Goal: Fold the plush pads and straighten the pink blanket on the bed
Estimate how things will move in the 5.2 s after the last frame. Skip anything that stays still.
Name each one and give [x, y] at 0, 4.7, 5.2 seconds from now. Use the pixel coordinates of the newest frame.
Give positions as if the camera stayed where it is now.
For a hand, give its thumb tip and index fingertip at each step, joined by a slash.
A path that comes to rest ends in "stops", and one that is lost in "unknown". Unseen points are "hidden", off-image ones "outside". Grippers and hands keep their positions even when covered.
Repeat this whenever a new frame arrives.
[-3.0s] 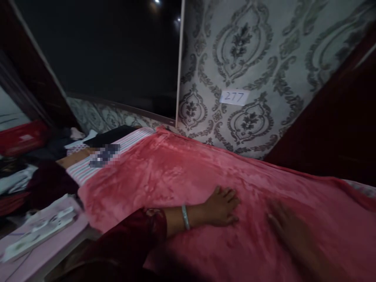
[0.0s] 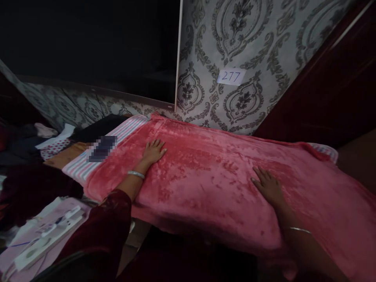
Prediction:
pink plush blanket: [223, 184] [200, 166] [208, 168]
right hand: [253, 177]/[253, 168] [320, 203]/[324, 196] [299, 179]/[301, 171]

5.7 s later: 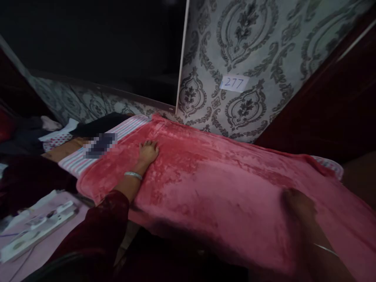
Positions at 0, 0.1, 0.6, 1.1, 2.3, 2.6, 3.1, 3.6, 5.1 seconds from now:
pink plush blanket: [223, 192] [224, 191] [222, 187] [219, 183] [216, 181] [215, 185] [206, 182] [201, 178] [203, 164]
left hand: [158, 147]/[158, 144] [160, 149]/[161, 146] [162, 155]/[163, 153] [169, 157]/[170, 150] [147, 148]/[151, 143] [148, 147]/[151, 143] [153, 144]/[154, 140] [161, 148]/[162, 143] unknown
right hand: [285, 189]/[284, 187] [254, 177]/[252, 172] [187, 163]/[185, 163] [181, 168]/[181, 159] [147, 157]/[148, 148] [173, 162]/[179, 154] [217, 173]/[221, 165] [293, 201]/[297, 195] [316, 182]/[317, 178]

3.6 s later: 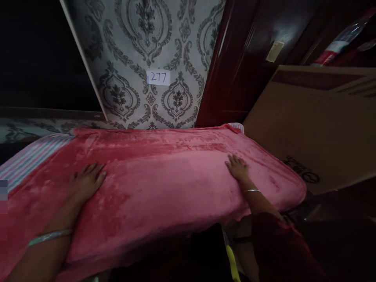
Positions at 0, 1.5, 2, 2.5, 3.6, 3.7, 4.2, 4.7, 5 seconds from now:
pink plush blanket: [162, 180] [161, 166] [168, 168] [176, 172] [177, 188] [177, 185] [179, 181] [176, 181] [173, 176]
right hand: [228, 162]/[229, 157] [235, 143]/[235, 140] unknown

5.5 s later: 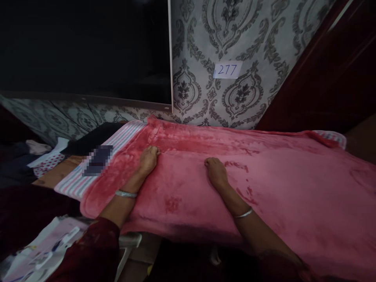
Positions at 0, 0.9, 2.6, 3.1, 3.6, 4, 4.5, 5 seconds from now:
pink plush blanket: [223, 172] [219, 175] [225, 175] [216, 167] stops
left hand: [157, 152]/[158, 155] [156, 151]/[157, 150] [166, 147]/[166, 150] [200, 159]/[196, 163] [200, 155]/[193, 161] [203, 157]/[194, 161] [199, 156]/[194, 161] [196, 156]/[192, 159]
right hand: [208, 163]/[204, 165] [204, 165]/[203, 167] [203, 164]/[202, 167] [205, 161]/[203, 159] [250, 173]/[250, 163] [249, 171]/[245, 166] [260, 167]/[255, 168] [254, 168]/[249, 170]

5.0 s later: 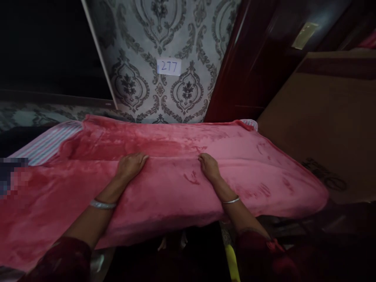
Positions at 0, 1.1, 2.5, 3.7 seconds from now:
left hand: [145, 156]/[144, 160] [191, 156]/[189, 159] [189, 156]/[187, 160] [190, 162]/[191, 165]
right hand: [199, 157]/[196, 159] [232, 159]/[228, 156] [259, 152]/[253, 150] [229, 158]/[226, 149]

